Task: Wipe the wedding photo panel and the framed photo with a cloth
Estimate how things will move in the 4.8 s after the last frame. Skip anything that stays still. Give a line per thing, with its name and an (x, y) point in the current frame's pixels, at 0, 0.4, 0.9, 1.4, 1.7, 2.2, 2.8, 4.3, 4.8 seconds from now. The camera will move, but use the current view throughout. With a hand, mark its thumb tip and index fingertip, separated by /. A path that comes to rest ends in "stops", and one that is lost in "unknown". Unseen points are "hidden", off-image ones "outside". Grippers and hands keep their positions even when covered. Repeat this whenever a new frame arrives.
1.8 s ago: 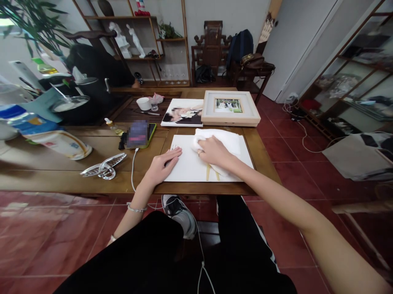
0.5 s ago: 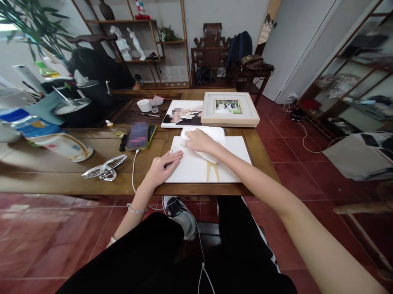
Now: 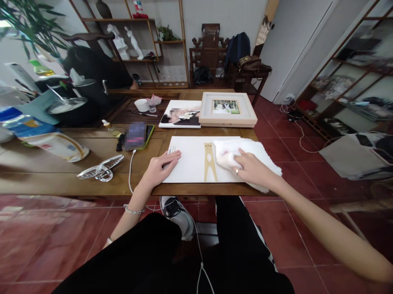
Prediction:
white cloth: (244, 159) (246, 161) (244, 160) (247, 168) (235, 144) (264, 128) (239, 141) (221, 144) (211, 170)
right hand: (235, 167)/(237, 172) (237, 167)/(243, 170) (236, 159)/(242, 161) (246, 166)/(247, 168) (235, 138)/(234, 138) (270, 134)/(263, 124) (231, 156)/(222, 153) (206, 153)/(199, 149) (198, 196)/(189, 192)

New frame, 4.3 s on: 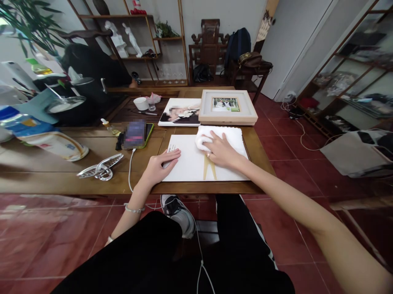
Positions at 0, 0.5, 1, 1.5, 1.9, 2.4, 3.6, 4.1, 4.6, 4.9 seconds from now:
white cloth: (221, 142) (211, 168) (203, 148) (215, 145) (191, 162) (202, 139) (241, 155) (242, 159) (239, 143) (237, 145)
left hand: (178, 160)/(182, 155) (177, 160)/(182, 156) (177, 160)/(183, 155) (176, 159)/(182, 153) (166, 155)/(174, 141) (178, 162)/(183, 154) stops
right hand: (205, 151)/(199, 148) (198, 194)/(189, 190) (188, 167)/(182, 160) (197, 159)/(192, 153) (177, 187)/(169, 182) (182, 148)/(179, 146) (234, 169)/(225, 169) (232, 179)/(225, 180) (223, 149)/(218, 147) (224, 157)/(217, 156)

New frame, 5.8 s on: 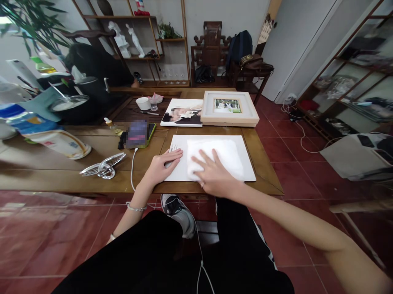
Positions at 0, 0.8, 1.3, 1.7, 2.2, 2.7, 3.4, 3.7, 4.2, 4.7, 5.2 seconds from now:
white cloth: (214, 158) (204, 152) (209, 140) (219, 157) (252, 152) (253, 149) (261, 138) (265, 133) (273, 123) (239, 158) (235, 157)
dark wedding photo panel with white back: (209, 158) (209, 158) (209, 158) (209, 158) (212, 157) (211, 152) (255, 115) (227, 143) (174, 166) (163, 175) (159, 163)
left hand: (180, 160)/(185, 155) (177, 158)/(182, 154) (169, 152)/(173, 151) (167, 153)/(169, 149) (169, 152)/(168, 149) (171, 152)/(165, 141) (180, 151)/(174, 133) (184, 172)/(193, 161) (153, 191)/(155, 179) (152, 200)/(151, 183) (157, 186)/(153, 176)
right hand: (199, 181)/(192, 176) (188, 171)/(181, 166) (188, 150)/(184, 146) (209, 174)/(202, 171) (239, 162)/(234, 163) (241, 155)/(235, 154) (257, 137)/(259, 133) (250, 133)/(244, 131) (269, 141)/(266, 140) (214, 143)/(217, 145) (188, 127)/(187, 117)

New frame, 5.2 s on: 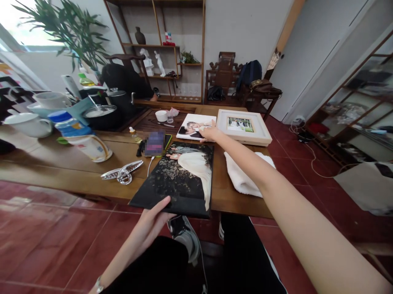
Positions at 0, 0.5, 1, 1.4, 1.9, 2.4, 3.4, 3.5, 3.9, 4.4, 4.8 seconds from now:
dark wedding photo panel with white back: (180, 176) (181, 159) (184, 154) (185, 152) (186, 145) (186, 145) (195, 140) (195, 141) (197, 140) (198, 139) (200, 138)
left hand: (171, 198)/(167, 187) (181, 179)/(174, 177) (182, 168)/(174, 171) (183, 165)/(175, 169) (188, 155)/(181, 156) (191, 145)/(188, 145) (194, 138)/(195, 135) (195, 134)/(195, 133) stops
right hand: (201, 141)/(200, 132) (202, 136)/(201, 130) (203, 133)/(199, 127) (201, 126)/(199, 123) (199, 126)/(197, 125) (200, 140)/(195, 135) (207, 129)/(203, 126) (213, 128)/(210, 125) (219, 139)/(215, 131) (232, 127)/(232, 121) (255, 131)/(259, 128)

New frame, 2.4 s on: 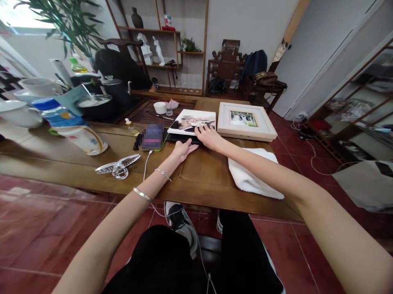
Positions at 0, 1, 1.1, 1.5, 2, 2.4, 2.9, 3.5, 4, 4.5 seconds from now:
dark wedding photo panel with white back: (186, 139) (196, 134) (197, 134) (199, 133) (200, 133) (203, 132) stops
white wedding portrait panel: (192, 123) (198, 120) (198, 120) (207, 117) stops
wooden framed garden wedding photo: (244, 119) (244, 119) (244, 119) (244, 119) (244, 119) (243, 118) (241, 119) (242, 119) (243, 119) (257, 104)
left hand: (191, 139)/(189, 139) (194, 131)/(195, 128) (195, 127)/(195, 126) (196, 128)/(196, 128) (195, 126)/(195, 128) (197, 127)/(195, 127) (196, 127)/(196, 129) (197, 124)/(197, 133) (221, 127)/(220, 125) (222, 122)/(219, 122)
right hand: (201, 134)/(196, 129) (208, 122)/(205, 119) (215, 121)/(212, 119) (221, 133)/(217, 125) (235, 121)/(235, 115) (259, 126)/(263, 123) (262, 127)/(265, 124) unknown

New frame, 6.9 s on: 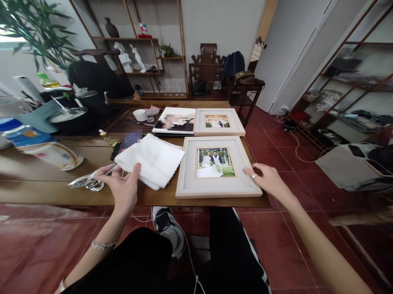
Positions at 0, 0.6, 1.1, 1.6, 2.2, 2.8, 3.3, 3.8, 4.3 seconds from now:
white cloth: (152, 160) (158, 160) (161, 127) (214, 133) (240, 152) (236, 146) stops
wooden framed garden wedding photo: (216, 163) (210, 163) (205, 164) (205, 164) (203, 162) stops
left hand: (139, 164)/(116, 161) (154, 160)/(151, 160) (171, 139)/(161, 148) (232, 166)/(239, 149) (185, 161)/(184, 152) (186, 163)/(188, 156) (185, 159)/(188, 152) stops
right hand: (243, 169)/(247, 172) (235, 156)/(244, 156) (217, 155)/(219, 143) (228, 130)/(226, 123) (241, 164)/(229, 153) (229, 157)/(221, 147) (229, 157)/(221, 148) (228, 157)/(221, 150) (226, 156)/(216, 150)

